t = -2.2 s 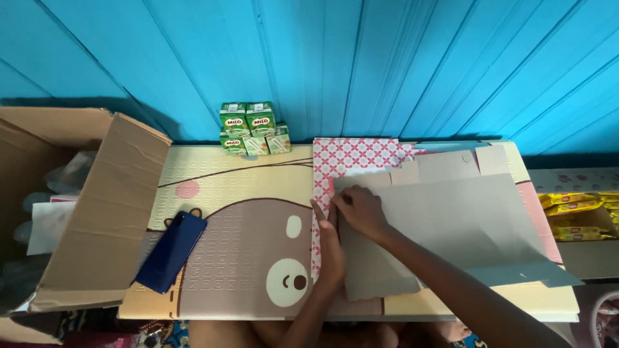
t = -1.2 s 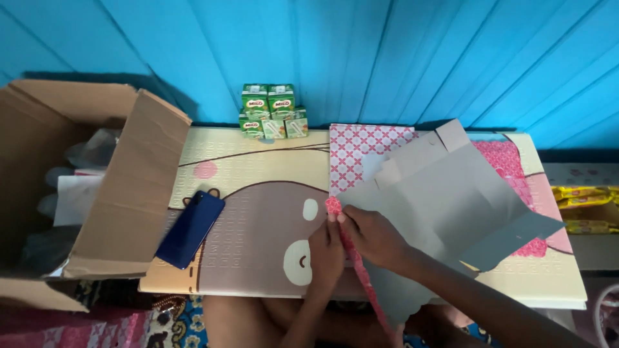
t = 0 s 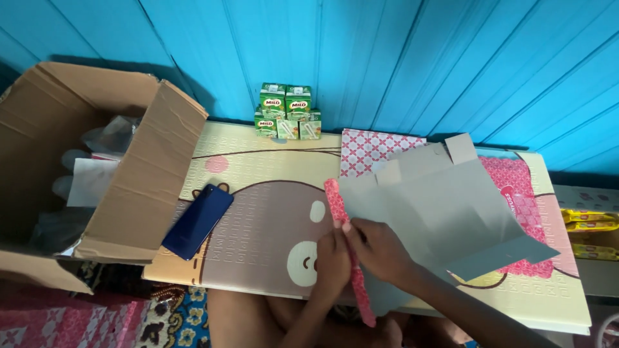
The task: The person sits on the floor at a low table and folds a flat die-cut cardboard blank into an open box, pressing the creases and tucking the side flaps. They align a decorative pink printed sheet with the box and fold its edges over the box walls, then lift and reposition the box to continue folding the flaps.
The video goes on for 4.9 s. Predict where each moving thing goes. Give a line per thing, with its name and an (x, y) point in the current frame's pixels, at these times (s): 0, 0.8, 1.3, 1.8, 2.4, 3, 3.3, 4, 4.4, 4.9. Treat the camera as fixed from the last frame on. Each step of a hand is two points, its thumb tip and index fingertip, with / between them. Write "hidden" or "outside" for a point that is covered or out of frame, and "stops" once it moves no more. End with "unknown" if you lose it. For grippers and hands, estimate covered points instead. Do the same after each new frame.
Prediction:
die-cut cardboard box blank with grey inside and pink printed outside: (437, 215) (437, 212) (432, 209) (433, 207) (435, 206) (437, 203) (438, 207) (437, 214) (439, 217) (449, 223)
left hand: (339, 225)/(351, 246) (341, 229)/(352, 242) (342, 234)/(355, 241) (345, 242)/(356, 258) (346, 249)/(358, 264) (336, 251)/(347, 260) (342, 243)/(353, 247) (343, 235)/(352, 239) (343, 233)/(353, 244) (347, 236)/(357, 243)

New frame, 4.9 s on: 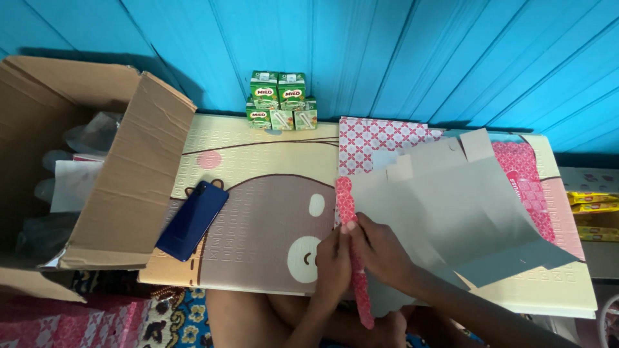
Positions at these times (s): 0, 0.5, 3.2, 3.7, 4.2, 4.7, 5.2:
die-cut cardboard box blank with grey inside and pink printed outside: (449, 215) (454, 222) (326, 251) (370, 237) (363, 224) (366, 221) (355, 220)
left hand: (344, 230)/(355, 237) (342, 224)/(355, 225) outside outside (336, 333)/(341, 322) (419, 249)/(429, 222) (448, 203)/(448, 170)
right hand: (352, 230)/(353, 237) (353, 221)/(352, 216) (452, 319)/(448, 312) (499, 250)/(497, 243) (486, 213)/(496, 196) (479, 224)/(490, 202) (463, 205)/(473, 182)

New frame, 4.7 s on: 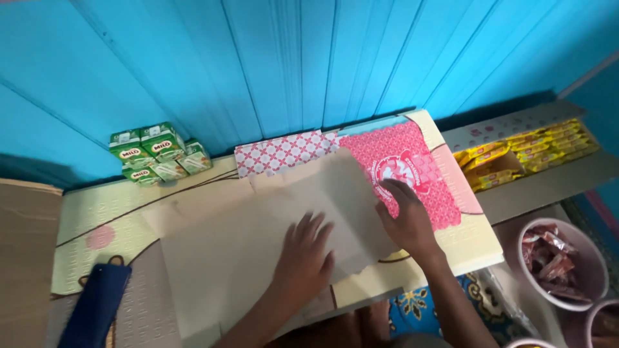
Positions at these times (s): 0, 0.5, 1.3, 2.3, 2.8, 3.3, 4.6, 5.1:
die-cut cardboard box blank with grey inside and pink printed outside: (276, 246) (270, 246) (266, 246) (265, 240) (263, 233) (263, 235) (261, 226) (266, 229)
left hand: (331, 255)/(330, 226) (352, 194)/(342, 163) (349, 189)/(339, 161) (357, 200)/(345, 168) (358, 209)/(348, 175) (361, 209)/(354, 178) (369, 228)/(363, 207) (375, 232)/(376, 225)
right hand: (378, 207)/(381, 183) (357, 196)/(361, 169) (353, 212)/(351, 183) (369, 211)/(371, 182) (367, 219)/(366, 187) (371, 217)/(367, 182) (375, 228)/(374, 196) (390, 235)/(389, 219)

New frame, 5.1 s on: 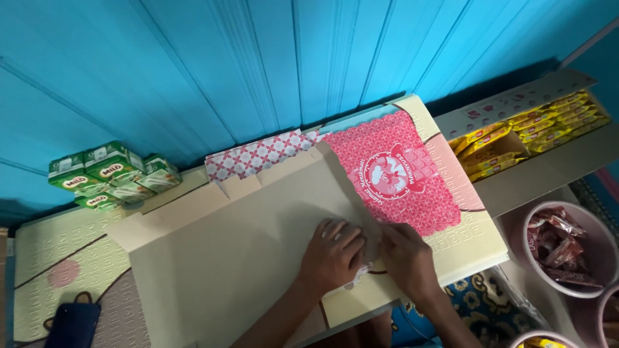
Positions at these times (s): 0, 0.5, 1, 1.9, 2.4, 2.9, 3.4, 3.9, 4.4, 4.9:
die-cut cardboard box blank with grey inside and pink printed outside: (240, 256) (237, 254) (237, 255) (248, 249) (242, 232) (240, 209) (244, 222) (244, 241) stops
left hand: (362, 249)/(362, 240) (362, 249)/(362, 240) (358, 250)/(361, 229) (339, 189)/(324, 161) (336, 178)/(324, 146) (333, 173)/(322, 149) (324, 158)/(321, 153) (326, 162)/(321, 162) stops
right hand: (381, 246)/(377, 228) (374, 254)/(372, 235) (380, 249)/(378, 232) (359, 169)/(351, 154) (344, 171)/(332, 143) (340, 171)/(324, 140) (335, 174)/(327, 147) (330, 193)/(332, 159) (319, 201)/(337, 165) (335, 212)/(340, 173)

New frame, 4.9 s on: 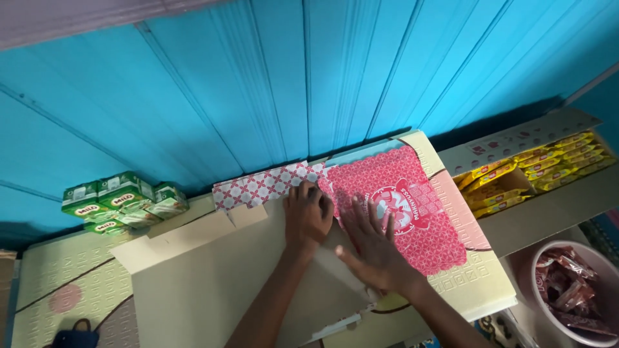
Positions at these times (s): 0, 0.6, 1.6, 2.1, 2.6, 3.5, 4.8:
left hand: (327, 201)/(321, 200) (326, 198)/(321, 198) (326, 198)/(321, 197) (325, 197)/(321, 196) (326, 197)/(320, 196) (333, 212)/(324, 197) (346, 233)/(334, 205)
right hand: (337, 252)/(343, 212) (334, 277)/(350, 224) (345, 292)/(356, 237) (349, 305)/(359, 247) (350, 318)/(362, 253) (384, 314)/(377, 265) (338, 250)/(341, 201)

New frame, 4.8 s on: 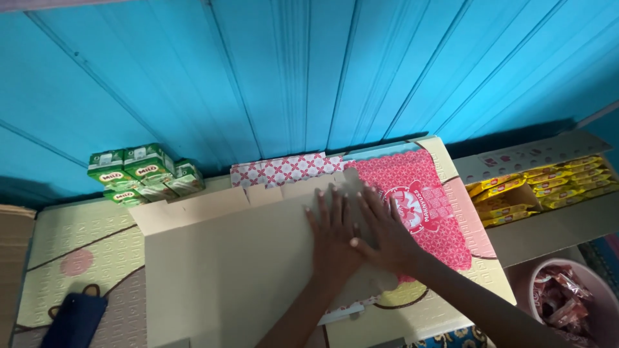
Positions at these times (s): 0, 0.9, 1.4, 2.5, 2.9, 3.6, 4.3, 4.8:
left hand: (359, 229)/(349, 201) (357, 225)/(348, 199) (357, 227)/(347, 199) (384, 264)/(380, 260) (383, 262)/(381, 259) (380, 260)/(379, 260) (385, 259)/(380, 264) (385, 260)/(381, 262)
right hand: (348, 245)/(356, 198) (362, 188)/(353, 177) (388, 247)/(371, 221) (383, 284)/(386, 244) (384, 277)/(387, 236) (382, 276)/(386, 237) (378, 280)/(387, 237) (381, 275)/(388, 236)

